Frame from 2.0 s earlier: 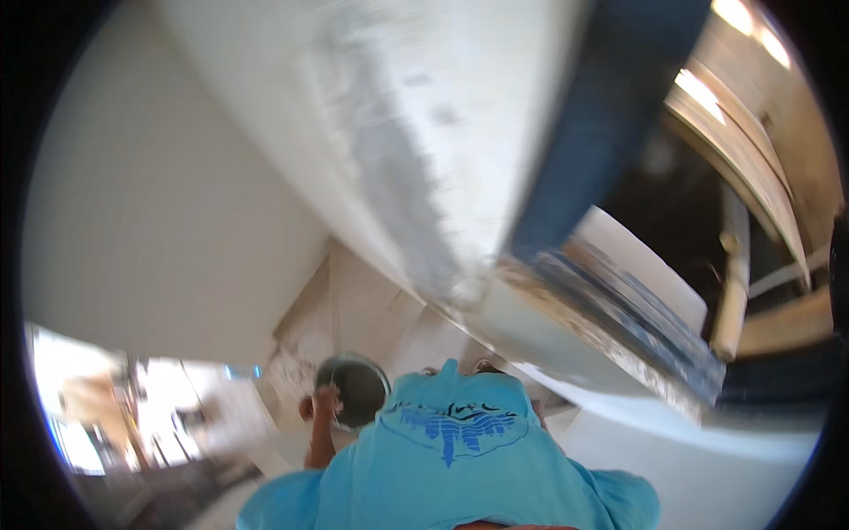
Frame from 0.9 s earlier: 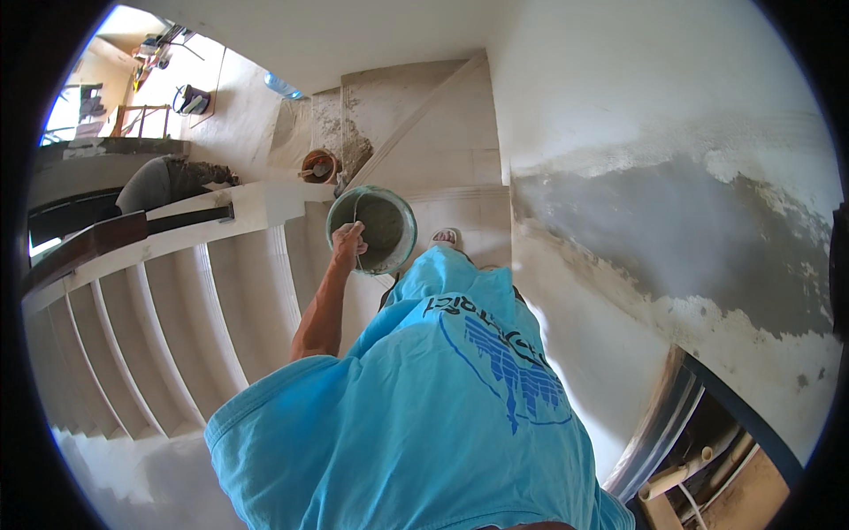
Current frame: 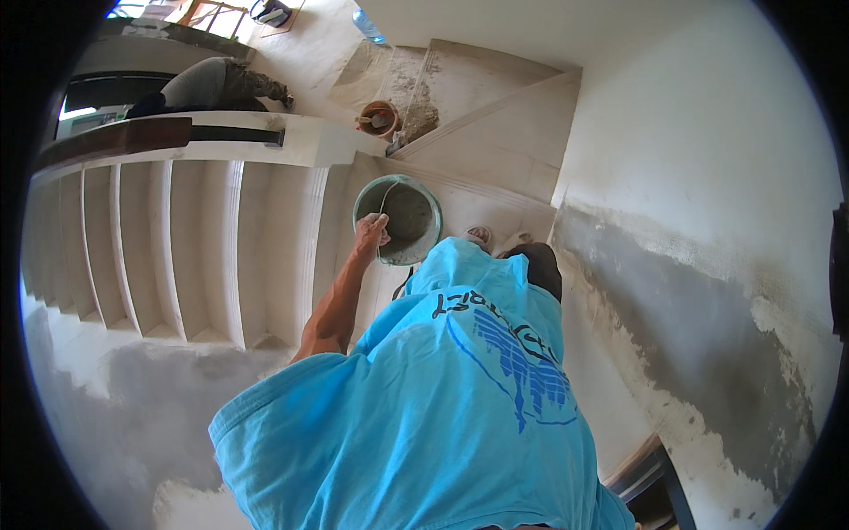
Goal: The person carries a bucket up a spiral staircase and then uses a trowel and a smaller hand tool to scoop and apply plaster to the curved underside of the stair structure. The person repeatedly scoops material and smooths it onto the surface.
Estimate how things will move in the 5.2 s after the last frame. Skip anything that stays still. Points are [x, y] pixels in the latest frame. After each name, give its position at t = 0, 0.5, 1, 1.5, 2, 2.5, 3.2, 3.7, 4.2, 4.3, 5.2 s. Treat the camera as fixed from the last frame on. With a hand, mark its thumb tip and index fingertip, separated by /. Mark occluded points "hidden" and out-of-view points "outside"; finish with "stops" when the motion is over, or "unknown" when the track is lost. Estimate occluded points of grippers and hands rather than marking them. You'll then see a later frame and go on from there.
green plastic bucket: [397, 220] [388, 230] [381, 228] [377, 214] [381, 157] [381, 86] [372, 59] [361, 50] [329, 55] [326, 56] [296, 79]
left hand: [386, 215]/[388, 219] [366, 228]/[370, 232] [368, 227]/[372, 231] [357, 214]/[361, 219] [349, 149]/[354, 155] [355, 74]/[358, 79] [340, 50]/[342, 57] [338, 43]/[341, 47] [311, 49]/[313, 53] [307, 51]/[310, 54] [277, 76]/[281, 79]
right hand: [545, 283]/[544, 287] [559, 260]/[557, 265] [564, 264]/[565, 270] [578, 205]/[572, 203] [598, 172]/[591, 168] [579, 134]/[577, 135] [564, 39]/[560, 41] [541, 32]/[543, 34] [473, 9]/[474, 12] unknown

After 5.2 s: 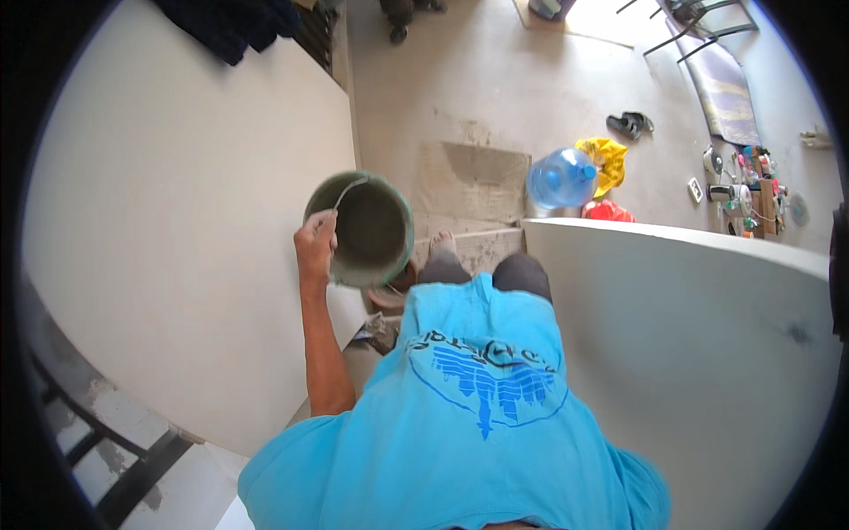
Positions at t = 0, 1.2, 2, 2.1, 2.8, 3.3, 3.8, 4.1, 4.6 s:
green plastic bucket: [358, 229] [493, 72] [521, 110] stops
left hand: [333, 211]/[337, 213] [491, 61]/[490, 64] [521, 107]/[516, 103] [526, 103]/[520, 99] [547, 112]/[547, 114] [508, 218]/[522, 242] [522, 165]/[524, 167] [548, 114]/[545, 109] [509, 173]/[507, 172]

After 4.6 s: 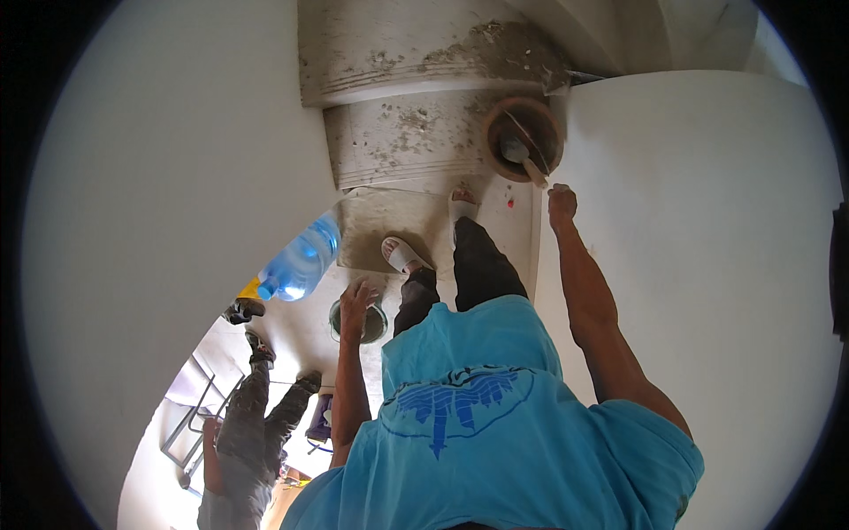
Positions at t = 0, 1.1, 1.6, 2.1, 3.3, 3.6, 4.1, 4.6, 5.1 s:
orange plastic bucket: [521, 138] [521, 138] [521, 138] [521, 138] [525, 137] [521, 131] [521, 131] [519, 126] [499, 119]
pointed trowel with wooden handle: [524, 160] [519, 159] [508, 174] [506, 175] [447, 151] [458, 141] [463, 136] [477, 130] [456, 137]
blue rectangular scraper: [586, 76] [586, 76] [586, 76] [586, 76] [586, 76] [586, 76] [588, 77] [593, 74] [574, 27]
left hand: [365, 283]/[367, 277] [384, 288]/[386, 285] [444, 238]/[444, 232] [454, 228]/[458, 222] [473, 160]/[471, 160] [487, 154]/[480, 152] [497, 155]/[491, 156] [507, 157]/[500, 156] [494, 160]/[488, 156]
right hand: [548, 192]/[552, 187] [525, 179]/[524, 189] [527, 229]/[516, 228] [522, 227]/[504, 220] [510, 190]/[505, 170] [550, 107]/[548, 93] [592, 76]/[594, 78] [595, 71]/[600, 72] [582, 40]/[589, 41]

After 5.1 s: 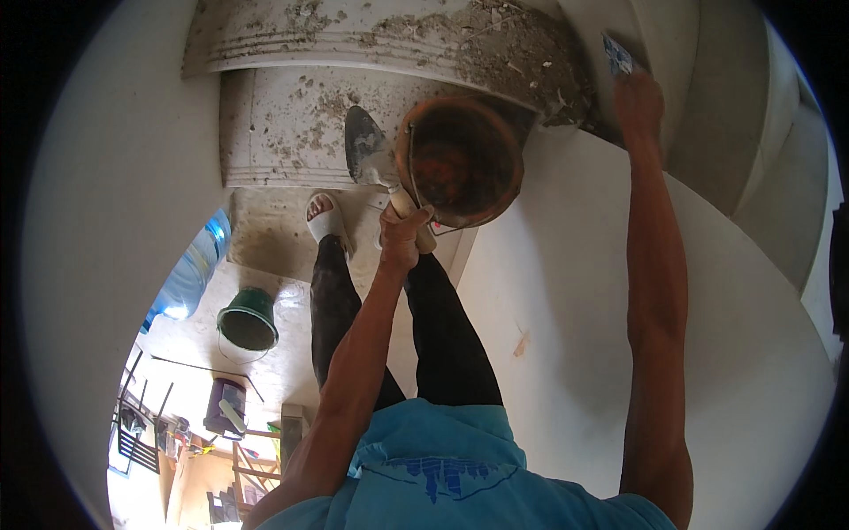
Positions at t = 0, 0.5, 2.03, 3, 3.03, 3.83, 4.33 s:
orange plastic bucket: [459, 160] [447, 146] [445, 141] [443, 141] [444, 141] [431, 140] [425, 137]
pointed trowel with wooden handle: [383, 174] [379, 182] [382, 174] [380, 175] [380, 175] [364, 170] [358, 165]
blue rectangular scraper: [620, 58] [598, 94] [587, 57] [520, 64] [520, 65] outside [466, 1]
clear plastic scrap: [560, 114] [560, 114] [503, 114] [495, 116] [496, 116] [448, 128] [445, 127]
left hand: [430, 209]/[424, 198] [437, 203]/[428, 193] [439, 196]/[427, 183] [437, 193]/[424, 180] [436, 193]/[424, 180] [423, 193]/[413, 182] [415, 187]/[408, 180]
right hand: [620, 78]/[626, 82] [592, 89]/[600, 92] [584, 65]/[597, 60] [537, 85]/[533, 67] [535, 86]/[531, 68] [546, 11]/outside [498, 10]/outside

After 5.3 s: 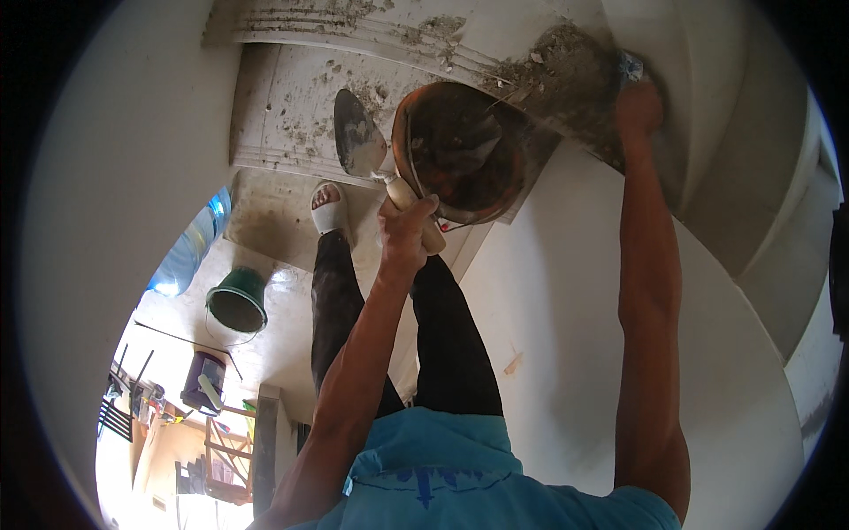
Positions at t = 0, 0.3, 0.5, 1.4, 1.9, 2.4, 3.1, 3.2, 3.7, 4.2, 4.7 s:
blue rectangular scraper: [630, 69] [598, 60] [583, 62] [602, 37] [543, 20] [471, 149] [553, 141] [563, 141] [632, 105] [630, 101] [626, 76]
right hand: [628, 80]/[634, 82] [602, 78]/[609, 69] [592, 82]/[593, 65] [606, 47]/[618, 41] [558, 37]/[560, 34] [499, 149]/[494, 140] [572, 136]/[568, 122] [582, 138]/[580, 124] [634, 116]/[639, 113] [629, 106]/[639, 101] [624, 81]/[634, 89]

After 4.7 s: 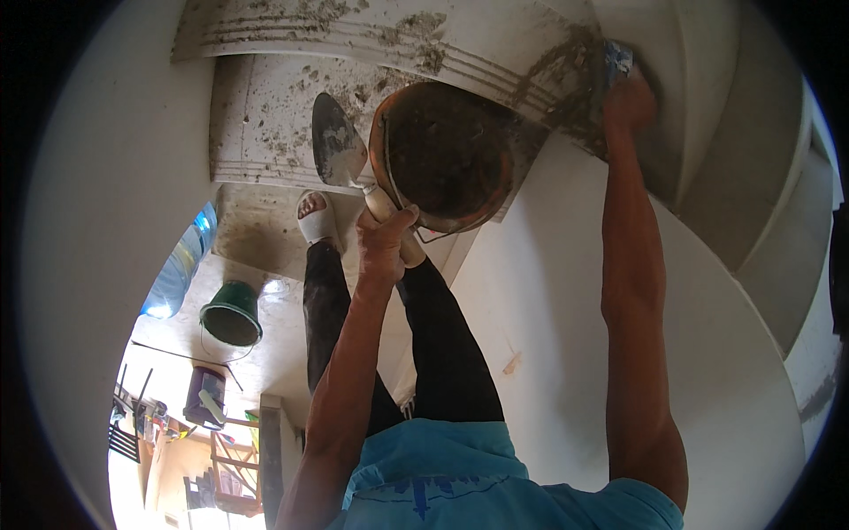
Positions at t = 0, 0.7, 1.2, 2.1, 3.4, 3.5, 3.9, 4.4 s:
orange plastic bucket: [440, 156] [446, 159] [446, 163] [441, 159] [428, 162] [422, 166] [387, 166] [368, 175]
pointed trowel with wooden handle: [357, 174] [355, 173] [354, 176] [354, 176] [338, 179] [333, 185] [299, 192] [256, 229]
blue rectangular scraper: [616, 66] [573, 107] [563, 98] [586, 17] [532, 180] [522, 192] [504, 222] [504, 201]
left hand: [414, 207]/[405, 196] [411, 207]/[402, 195] [410, 208]/[402, 192] [412, 207]/[407, 199] [392, 207]/[388, 197] [383, 214]/[380, 203] [341, 225]/[336, 209] [307, 235]/[300, 224]
right hand: [614, 72]/[624, 79] [573, 119]/[580, 112] [562, 108]/[569, 116] [592, 36]/[599, 40] [544, 176]/[534, 157] [533, 195]/[526, 172] [513, 222]/[506, 197] [515, 203]/[504, 182]

